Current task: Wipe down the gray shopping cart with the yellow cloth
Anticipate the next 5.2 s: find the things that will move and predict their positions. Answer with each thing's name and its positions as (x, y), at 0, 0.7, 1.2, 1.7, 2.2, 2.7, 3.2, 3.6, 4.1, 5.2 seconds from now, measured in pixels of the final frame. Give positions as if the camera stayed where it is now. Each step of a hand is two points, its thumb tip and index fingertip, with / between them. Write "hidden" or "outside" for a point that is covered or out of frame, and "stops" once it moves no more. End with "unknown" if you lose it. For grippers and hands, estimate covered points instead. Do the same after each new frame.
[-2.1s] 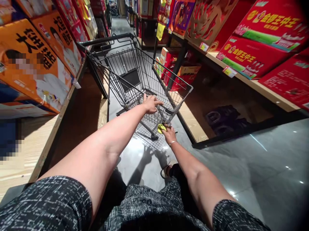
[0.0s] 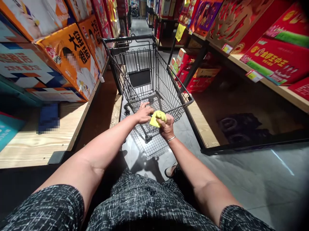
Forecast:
gray wire shopping cart: (146, 85) (139, 86) (140, 87) (140, 86) (141, 86) (141, 85) (144, 86) (143, 85) (142, 84) (147, 85)
yellow cloth: (157, 119) (156, 111) (154, 116) (146, 133) (155, 119) (160, 119) (163, 125) (166, 108) (170, 108) (170, 108)
left hand: (150, 118)/(154, 117) (148, 125)/(145, 120) (146, 116)/(148, 118) (143, 114)/(145, 117) (143, 113)/(144, 116) (144, 114)/(144, 117) (155, 123)/(155, 113) (155, 124)/(154, 114) (155, 124)/(154, 113) (147, 118)/(151, 108)
right hand: (160, 125)/(156, 121) (162, 115)/(156, 110) (156, 122)/(151, 116) (148, 136)/(145, 135) (157, 123)/(154, 119) (163, 121)/(161, 120) (167, 130)/(162, 126) (170, 116)/(168, 101) (179, 110)/(172, 105) (176, 111)/(170, 105)

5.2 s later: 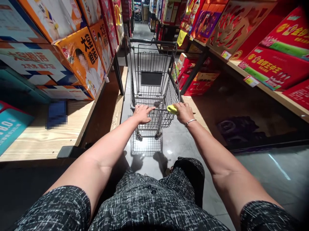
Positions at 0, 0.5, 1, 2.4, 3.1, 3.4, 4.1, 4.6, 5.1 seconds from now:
yellow cloth: (172, 108) (155, 120) (157, 116) (157, 122) (166, 104) (157, 110) (160, 107) (156, 111) (152, 118)
left hand: (150, 118)/(154, 108) (153, 108)/(154, 106) (154, 102)/(155, 99) (161, 108)/(159, 110) (157, 102)/(158, 109) (155, 103)/(155, 109) (155, 106)/(153, 113) (150, 109)/(147, 114) (147, 107)/(147, 116)
right hand: (177, 112)/(172, 106) (157, 125)/(152, 122) (160, 119)/(156, 116) (158, 128)/(153, 125) (170, 113)/(165, 104) (165, 115)/(157, 108) (164, 108)/(159, 105) (162, 114)/(155, 110) (152, 125)/(149, 116)

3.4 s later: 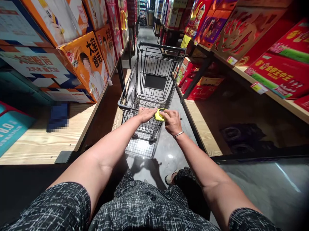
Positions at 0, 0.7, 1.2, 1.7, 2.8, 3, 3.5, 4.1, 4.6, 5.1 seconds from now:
gray wire shopping cart: (151, 88) (150, 91) (153, 92) (158, 95) (164, 98) (164, 96) (163, 97) (163, 100) (169, 103) (165, 107)
yellow cloth: (160, 115) (163, 112) (159, 117) (154, 123) (151, 133) (151, 139) (152, 119) (177, 105) (174, 111) (147, 119)
left hand: (158, 109)/(158, 114) (158, 112)/(155, 118) (153, 114)/(149, 119) (150, 112)/(149, 121) (155, 117)/(152, 126) (153, 116)/(152, 125) (153, 124)/(152, 125) (150, 125)/(153, 122) (141, 124)/(147, 119) (133, 119)/(141, 116)
right hand: (168, 120)/(160, 113) (167, 113)/(162, 110) (164, 119)/(158, 115) (154, 131)/(151, 121) (155, 139)/(150, 133) (158, 140)/(152, 138) (160, 124)/(153, 116) (182, 105)/(179, 104) (179, 114)/(176, 109) (152, 125)/(146, 119)

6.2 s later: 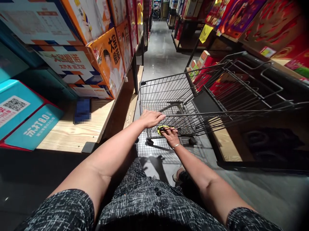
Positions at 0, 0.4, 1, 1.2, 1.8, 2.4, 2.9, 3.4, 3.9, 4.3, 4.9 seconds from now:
gray wire shopping cart: (187, 106) (188, 104) (188, 104) (187, 102) (188, 104) (188, 103) (186, 102) (186, 102) (187, 101) (186, 101) (184, 99)
yellow cloth: (163, 130) (165, 126) (164, 133) (163, 123) (226, 108) (166, 127) (189, 116) (169, 132) (194, 111) (169, 131) (201, 115)
left hand: (166, 115)/(162, 116) (159, 111)/(156, 115) (156, 111)/(154, 113) (154, 115)/(156, 110) (156, 117)/(156, 106) (162, 119)/(170, 110) (161, 117)/(169, 108) (157, 114)/(166, 106) (160, 112)/(164, 103) (172, 116)/(177, 105) (169, 111)/(172, 102)
right hand: (165, 134)/(161, 134) (168, 130)/(164, 128) (164, 135)/(161, 135) (165, 128)/(159, 125) (228, 117)/(225, 107) (170, 130)/(165, 129) (189, 120)/(185, 117) (169, 135)/(166, 135) (195, 117)/(192, 113) (170, 133)/(167, 133) (201, 119)/(198, 115)

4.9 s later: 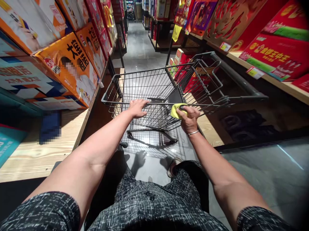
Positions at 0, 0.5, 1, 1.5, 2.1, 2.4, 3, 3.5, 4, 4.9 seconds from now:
yellow cloth: (178, 111) (160, 127) (196, 106) (159, 130) (194, 111) (166, 130) (223, 98) (215, 108) (224, 106) (192, 109)
left hand: (147, 112)/(150, 103) (156, 115)/(160, 100) (155, 114)/(159, 101) (154, 114)/(159, 102) (160, 112)/(162, 99) (164, 114)/(168, 102) (157, 112)/(160, 101) (175, 119)/(182, 103) (175, 122)/(179, 108) (163, 114)/(164, 107)
right hand: (179, 115)/(175, 112) (161, 129)/(158, 128) (200, 111)/(196, 105) (161, 132)/(158, 131) (195, 118)/(193, 109) (172, 133)/(166, 129) (219, 104)/(219, 95) (221, 112)/(215, 107) (234, 111)/(224, 101) (203, 112)/(185, 106)

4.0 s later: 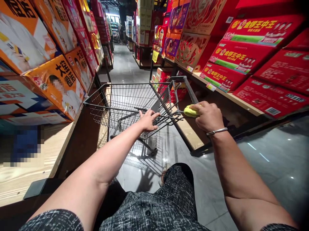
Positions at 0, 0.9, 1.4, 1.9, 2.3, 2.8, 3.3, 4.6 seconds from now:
gray wire shopping cart: (142, 108) (137, 108) (132, 107) (126, 107) (126, 108) stops
yellow cloth: (190, 112) (166, 115) (161, 92) (154, 98) (143, 113) (160, 104) (123, 144) (159, 111)
left hand: (157, 127)/(160, 115) (146, 121)/(147, 116) (143, 123)/(141, 124) (134, 124)/(132, 122) (127, 124)/(129, 118) (124, 124)/(127, 118) (124, 124)/(126, 118) (130, 135)/(130, 121)
right hand: (197, 114)/(190, 108) (174, 116)/(161, 112) (161, 95)/(162, 93) (147, 95)/(147, 94) (148, 112)/(140, 115) (164, 109)/(161, 107) (121, 139)/(119, 142) (165, 117)/(158, 109)

